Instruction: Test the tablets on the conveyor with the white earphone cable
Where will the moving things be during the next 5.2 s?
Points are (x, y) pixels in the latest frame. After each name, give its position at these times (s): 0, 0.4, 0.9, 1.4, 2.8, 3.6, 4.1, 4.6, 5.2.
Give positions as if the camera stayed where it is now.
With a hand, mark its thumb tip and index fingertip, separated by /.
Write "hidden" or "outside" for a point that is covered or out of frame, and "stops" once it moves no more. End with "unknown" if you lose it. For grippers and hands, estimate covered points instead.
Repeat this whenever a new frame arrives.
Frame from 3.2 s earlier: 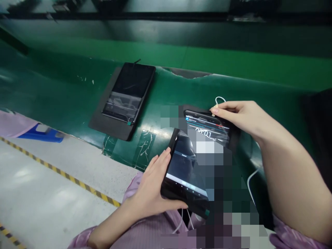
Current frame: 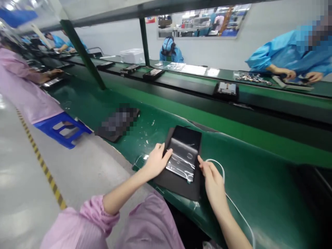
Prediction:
black tablet on foam pad: (182, 159) (210, 204) (206, 206) (207, 206) (216, 210) (218, 211) (218, 210) (222, 202) (219, 200)
white earphone cable: (233, 204) (311, 224) (242, 165) (246, 164) (244, 166) (261, 211) stops
left hand: (169, 149)/(168, 146) (194, 217)/(191, 178) (187, 221)/(186, 188) (187, 222)/(187, 188) outside/(196, 190) (204, 232)/(202, 180) (207, 238)/(201, 181) (216, 224)/(204, 173) (202, 240)/(208, 176)
right hand: (202, 160)/(200, 169) (284, 218)/(271, 221) (241, 157)/(236, 162) (247, 158)/(237, 163) (232, 166)/(230, 174) (256, 207)/(246, 201) (252, 215)/(245, 205) (248, 220)/(246, 202) (260, 229)/(244, 210)

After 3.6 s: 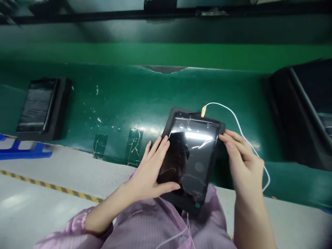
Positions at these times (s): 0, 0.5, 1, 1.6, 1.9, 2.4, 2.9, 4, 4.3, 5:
black tablet on foam pad: (191, 160) (192, 158) (194, 150) (191, 148) (192, 149) (191, 148) (189, 147) stops
left hand: (179, 187)/(167, 140) (183, 189)/(168, 140) (190, 173)/(169, 130) (180, 190)/(174, 133) (183, 173)/(175, 131) (182, 172)/(173, 131) (179, 179)/(172, 134) (171, 145)/(168, 125) (166, 164)/(172, 146) (166, 177)/(174, 153)
right hand: (227, 140)/(218, 137) (223, 150)/(217, 142) (219, 156)/(218, 138) (230, 159)/(216, 147) (229, 159)/(216, 148) (230, 159)/(215, 147) (223, 161)/(214, 143) (223, 161)/(215, 142) (224, 177)/(209, 156) (223, 187)/(209, 179)

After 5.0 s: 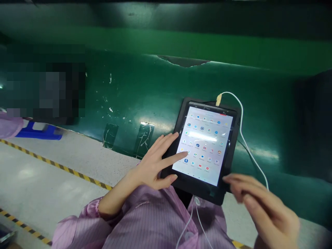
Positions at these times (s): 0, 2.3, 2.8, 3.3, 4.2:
left hand: (176, 176)/(188, 154) (184, 156)/(198, 136) (179, 152)/(189, 130) unknown

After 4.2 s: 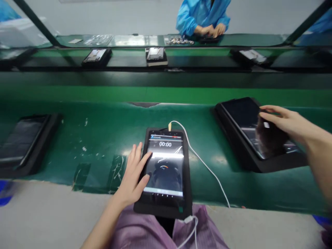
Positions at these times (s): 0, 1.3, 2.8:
right hand: (256, 114)/(254, 110) (293, 165)/(267, 152) (299, 172)/(270, 153)

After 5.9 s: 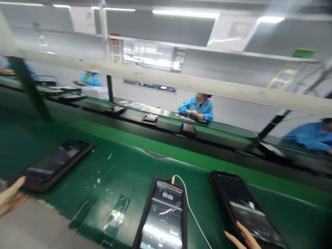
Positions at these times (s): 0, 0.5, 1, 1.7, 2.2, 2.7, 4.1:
black tablet on foam pad: hidden hidden (110, 178) (261, 196) (287, 220) (311, 242) hidden

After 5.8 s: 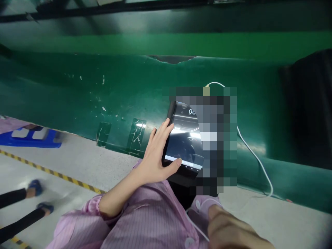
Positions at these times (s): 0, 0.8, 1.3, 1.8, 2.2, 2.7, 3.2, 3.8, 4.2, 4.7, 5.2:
white earphone cable: hidden hidden hidden (239, 159) (253, 161) (249, 155) (244, 145) (240, 138) stops
left hand: (181, 158)/(175, 124) (180, 156)/(175, 124) (180, 156)/(175, 123) (189, 159)/(177, 122) (185, 158)/(174, 122) (185, 160)/(174, 120) (185, 180)/(169, 129) (189, 186)/(172, 135) (188, 178)/(172, 134) (191, 180)/(171, 132) (192, 180)/(169, 132)

